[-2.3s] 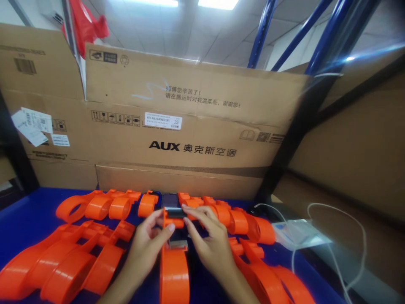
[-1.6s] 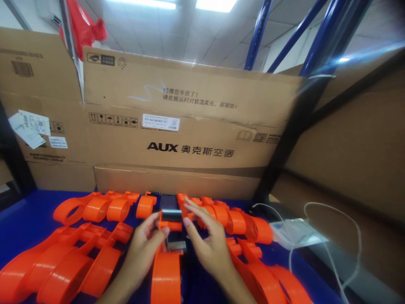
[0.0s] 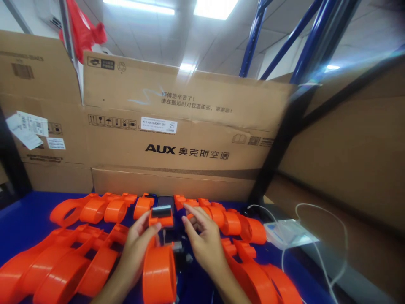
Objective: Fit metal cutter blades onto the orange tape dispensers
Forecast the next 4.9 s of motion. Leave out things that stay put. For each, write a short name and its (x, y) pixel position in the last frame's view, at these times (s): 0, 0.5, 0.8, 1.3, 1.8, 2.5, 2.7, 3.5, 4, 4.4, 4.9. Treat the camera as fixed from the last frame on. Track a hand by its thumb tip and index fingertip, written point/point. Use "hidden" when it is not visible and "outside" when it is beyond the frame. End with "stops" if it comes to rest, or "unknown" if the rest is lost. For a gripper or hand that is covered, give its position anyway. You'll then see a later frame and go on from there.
orange tape dispenser: (159, 260) (158, 262) (161, 263) (163, 264) (163, 263) (163, 264) (164, 263) (161, 262) (161, 263) (159, 263) (162, 270)
blue plastic side cover: (184, 218) (181, 219) (185, 220) (185, 217) (186, 217) (180, 223) (179, 221) (177, 225) (174, 227) (172, 229) (170, 232)
left hand: (163, 221)/(164, 212) (164, 222)/(164, 215) (166, 224)/(165, 213) (167, 224)/(163, 212) (167, 225)/(163, 213) (166, 224)/(163, 213) (166, 224)/(163, 214) (165, 223)/(162, 213) (165, 223)/(163, 214) (168, 223)/(162, 207) (175, 236)/(175, 217)
right hand: (184, 216)/(182, 203) (184, 216)/(182, 210) (185, 217)/(188, 206) (182, 217)/(185, 212) (184, 214)/(184, 209) (178, 222)/(182, 223) (179, 224)/(182, 233) (179, 227)/(177, 234) (174, 230)/(174, 238) (190, 218)/(184, 215) (176, 224)/(177, 217)

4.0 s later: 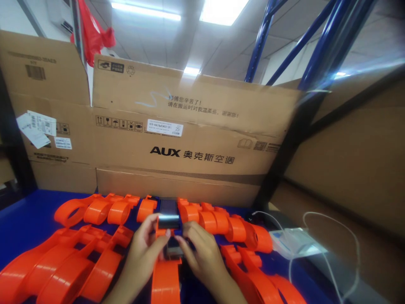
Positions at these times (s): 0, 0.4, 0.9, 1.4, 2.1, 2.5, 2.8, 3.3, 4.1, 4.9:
orange tape dispenser: (166, 269) (163, 270) (167, 277) (158, 271) (159, 271) (159, 272) (159, 272) (160, 274) (176, 283) (177, 265)
blue plastic side cover: (179, 232) (178, 234) (175, 237) (158, 225) (156, 224) (156, 225) (157, 225) (160, 228) (175, 254) (162, 233)
left hand: (170, 228)/(168, 218) (173, 228)/(166, 211) (181, 242)/(180, 222) (159, 224)/(171, 218) (156, 223)/(168, 215) (156, 224)/(167, 215) (158, 224)/(168, 214) (160, 226)/(169, 216) (174, 252)/(181, 236) (164, 234)/(162, 211)
right hand: (179, 236)/(179, 244) (196, 224)/(190, 221) (181, 230)/(182, 222) (193, 229)/(195, 238) (204, 271)/(202, 262) (202, 257)/(198, 259) (205, 242)/(205, 249) (209, 263)/(203, 256) (192, 231)/(194, 236) (192, 240)/(193, 210)

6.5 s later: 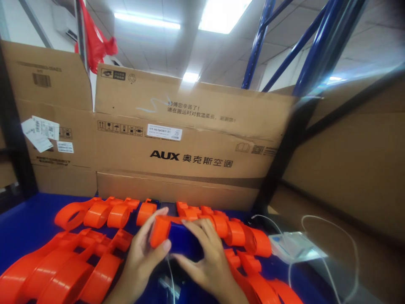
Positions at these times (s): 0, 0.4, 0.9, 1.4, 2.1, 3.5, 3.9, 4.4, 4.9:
orange tape dispenser: (171, 232) (166, 231) (169, 228) (171, 238) (134, 208) hidden (135, 212) stops
orange tape dispenser: (121, 214) (121, 214) (121, 214) (121, 214) (121, 214) (121, 214) (105, 215) (104, 215) (115, 196)
blue plastic side cover: (184, 240) (179, 241) (187, 236) (189, 222) (143, 191) hidden hidden hidden hidden
left hand: (166, 238)/(162, 211) (166, 234)/(160, 220) (170, 242)/(162, 208) (168, 234)/(165, 211) (137, 196)/(133, 192) unknown
right hand: (178, 251)/(184, 220) (175, 254)/(180, 222) (181, 248)/(189, 215) (204, 225)/(182, 214) (211, 220)/(181, 231) (210, 219)/(182, 233) (211, 220)/(183, 234) (210, 220)/(183, 232) (204, 221)/(183, 231)

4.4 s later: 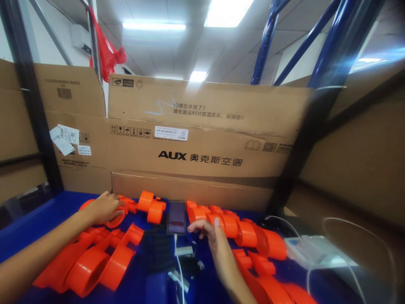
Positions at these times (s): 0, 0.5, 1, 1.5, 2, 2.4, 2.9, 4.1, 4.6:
orange tape dispenser: (118, 211) (127, 193) (189, 238) (174, 239) (159, 238) (158, 238) (158, 239) (163, 242) (167, 250)
metal cutter blade: hidden hidden hidden hidden hidden hidden (182, 256) (189, 231) (196, 215)
left hand: (125, 208)/(124, 208) (130, 190)/(129, 188) (191, 251)/(196, 227) (177, 218)/(178, 210) (164, 215)/(164, 212) (164, 213)/(164, 209) (164, 213)/(165, 206) (166, 216)/(164, 212) (173, 220)/(172, 214)
right hand: (217, 218)/(191, 229) (211, 219)/(191, 228) (205, 214)/(200, 223) (199, 219)/(192, 218) (192, 249)/(184, 250) (190, 253)/(186, 249) (185, 255)/(183, 252) (197, 222)/(192, 226) (200, 217)/(200, 219)

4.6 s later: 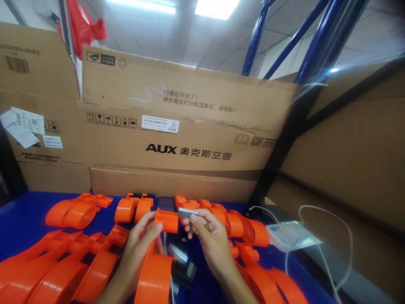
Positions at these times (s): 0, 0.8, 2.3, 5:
orange tape dispenser: (158, 263) (157, 264) (168, 265) (143, 249)
metal cutter blade: (188, 213) (186, 216) (172, 212) (154, 199)
left hand: (163, 220)/(162, 212) (164, 220)/(163, 211) (168, 224)/(170, 215) (149, 206)/(145, 212)
right hand: (192, 215)/(191, 216) (190, 217)/(189, 221) (187, 219)/(183, 218) (184, 258)/(181, 259)

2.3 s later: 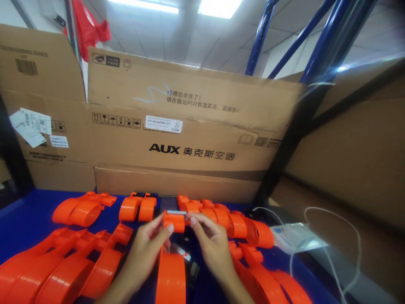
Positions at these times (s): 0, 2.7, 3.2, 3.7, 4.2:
orange tape dispenser: (171, 263) (147, 247) (151, 250) (152, 250) (172, 265)
metal cutter blade: (176, 212) (158, 198) (161, 200) (162, 200) (173, 212)
black plastic blade guard: hidden (187, 258) (186, 259) (184, 243) (191, 216)
left hand: (172, 223)/(173, 215) (152, 205)/(149, 211) (156, 210)/(152, 218) (157, 209)/(155, 210) (173, 226)/(172, 214)
right hand: (191, 219)/(186, 218) (188, 258)/(184, 258) (185, 259)/(185, 257) (182, 243)/(187, 248) (195, 222)/(196, 213)

